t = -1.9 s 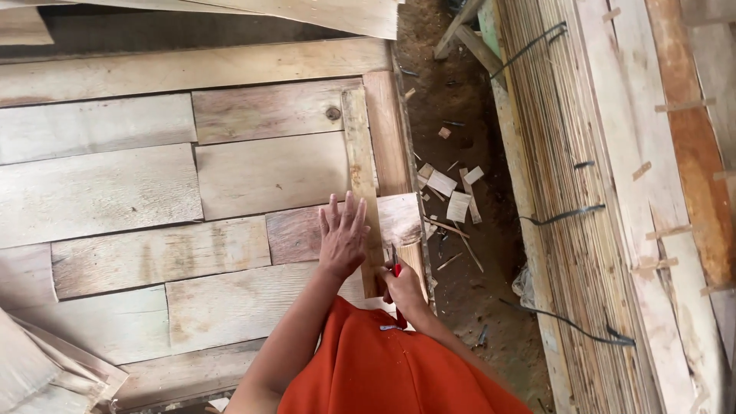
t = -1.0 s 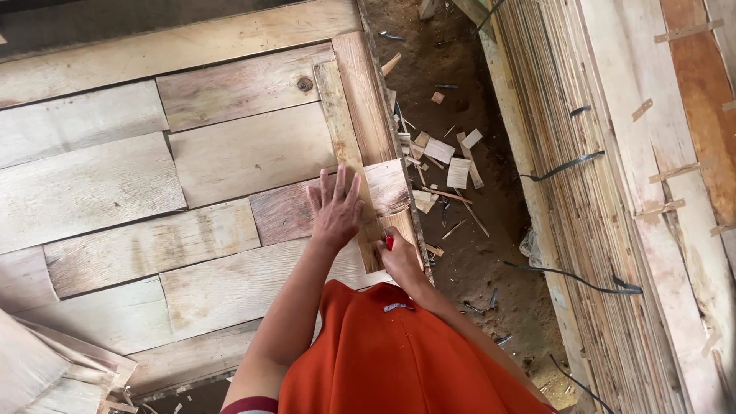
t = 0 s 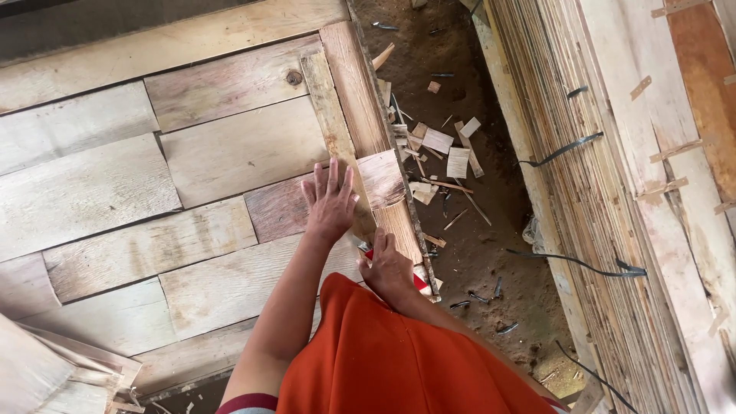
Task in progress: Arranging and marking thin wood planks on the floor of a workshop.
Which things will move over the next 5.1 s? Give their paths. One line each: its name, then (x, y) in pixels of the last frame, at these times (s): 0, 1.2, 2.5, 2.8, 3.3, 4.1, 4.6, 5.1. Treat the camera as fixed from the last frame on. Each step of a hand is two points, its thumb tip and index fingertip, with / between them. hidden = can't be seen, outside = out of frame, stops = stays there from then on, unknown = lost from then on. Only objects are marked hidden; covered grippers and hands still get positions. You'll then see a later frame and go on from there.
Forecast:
red utility knife: (386, 263) (394, 197) (373, 180) (368, 182) (366, 176) (364, 172) (364, 170) (370, 174)
right hand: (362, 263)/(381, 231) (388, 204)/(389, 195) (366, 183)/(372, 183) (365, 183)/(369, 182) (359, 178)/(366, 176) (358, 178)/(359, 162) (358, 175)/(359, 163) (359, 184)/(365, 168)

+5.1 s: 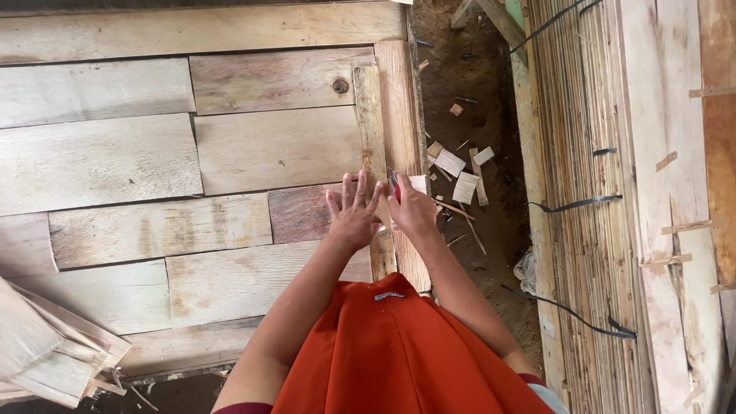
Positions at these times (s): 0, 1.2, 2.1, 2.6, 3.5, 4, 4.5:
red utility knife: (398, 194) (399, 205) (407, 205) (398, 212) (398, 232) (399, 259) hidden
right hand: (386, 203)/(394, 187) (392, 202)/(398, 203) (401, 199)/(405, 199) (391, 200)/(396, 202) (380, 216)/(389, 212) (394, 244)/(396, 239) (395, 257)/(397, 255)

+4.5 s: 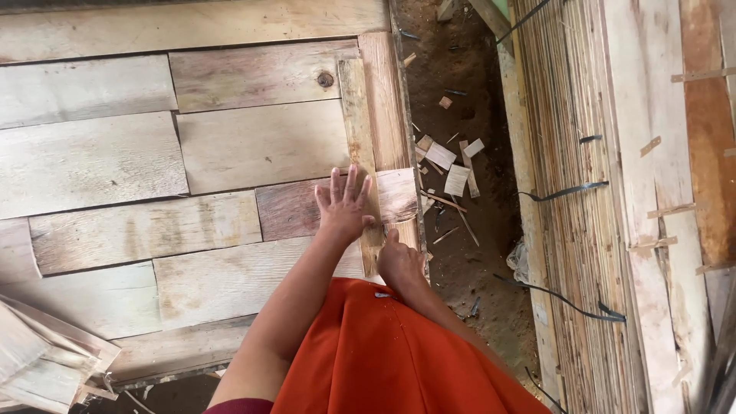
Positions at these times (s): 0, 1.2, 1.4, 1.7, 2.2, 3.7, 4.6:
red utility knife: hidden (387, 220) (387, 231) (388, 236) (390, 246) hidden (390, 241)
right hand: (385, 250)/(388, 247) (375, 198)/(378, 196) (372, 212)/(380, 208) (383, 232)/(384, 229) (388, 246)/(389, 245) (377, 215)/(379, 214) (386, 239)/(390, 241)

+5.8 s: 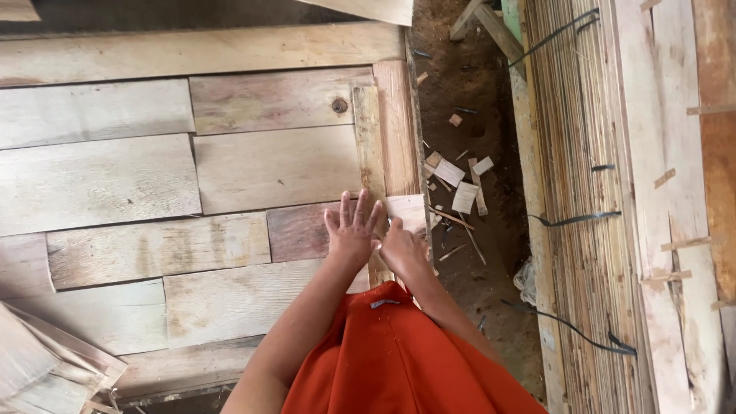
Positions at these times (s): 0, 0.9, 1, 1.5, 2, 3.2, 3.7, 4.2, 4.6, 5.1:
red utility knife: hidden (396, 235) (395, 234) (396, 234) (408, 252) (398, 244) (396, 251) (402, 267) (387, 223) (357, 190)
right hand: (378, 240)/(390, 237) (386, 237)/(395, 240) (387, 237)/(394, 239) (386, 238)/(394, 240) (393, 233)/(396, 232) (391, 244)/(397, 245) (391, 254)/(395, 253) (395, 267)/(400, 268) (380, 225)/(384, 216) (412, 204)/(414, 200)

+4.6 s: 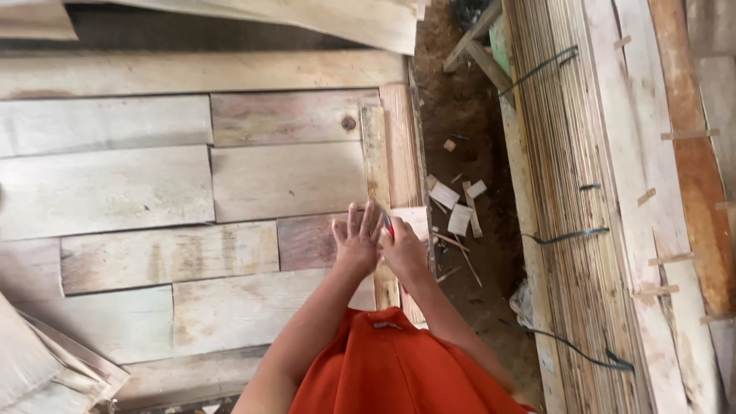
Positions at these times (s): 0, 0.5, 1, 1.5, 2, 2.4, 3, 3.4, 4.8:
red utility knife: (390, 231) (362, 200) (362, 200) (362, 200) (362, 200) (362, 200) (362, 200) (362, 200) (403, 235)
right hand: (383, 232)/(387, 224) (412, 216)/(414, 212) (400, 217)/(412, 210) (397, 221)/(410, 211) (400, 241)/(415, 203) (394, 243)/(414, 203) (404, 244)/(416, 199) (415, 243)/(425, 211) (406, 265)/(409, 233)

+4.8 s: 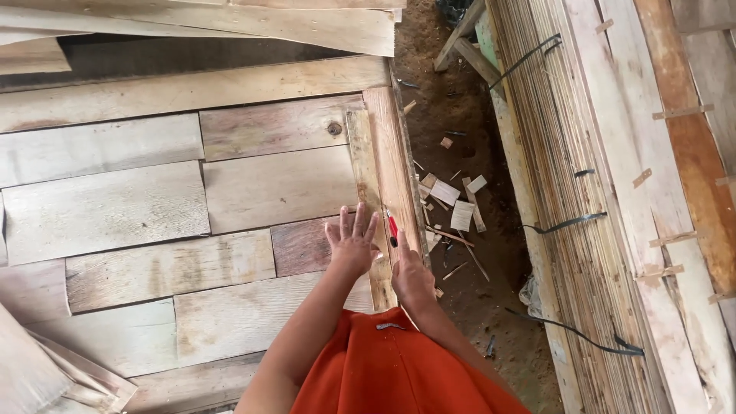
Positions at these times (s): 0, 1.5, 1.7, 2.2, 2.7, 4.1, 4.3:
red utility knife: (394, 235) (395, 253) (398, 275) (393, 254) (374, 255) (389, 245) (385, 250)
narrow wooden straightedge: (370, 207) (372, 207) (373, 205) (371, 209) (371, 208) (283, 223) (283, 223)
left hand: (379, 254)/(375, 217) (381, 253)/(376, 216) (380, 253)/(376, 216) (380, 256)/(376, 217) (355, 250)/(355, 213) (339, 266)/(334, 238) (352, 270)/(342, 237)
right hand: (400, 265)/(401, 232) (401, 276)/(399, 249) (405, 296)/(402, 271) (381, 272)/(397, 262) (370, 282)/(390, 267) (387, 258)/(395, 244) (384, 264)/(392, 247)

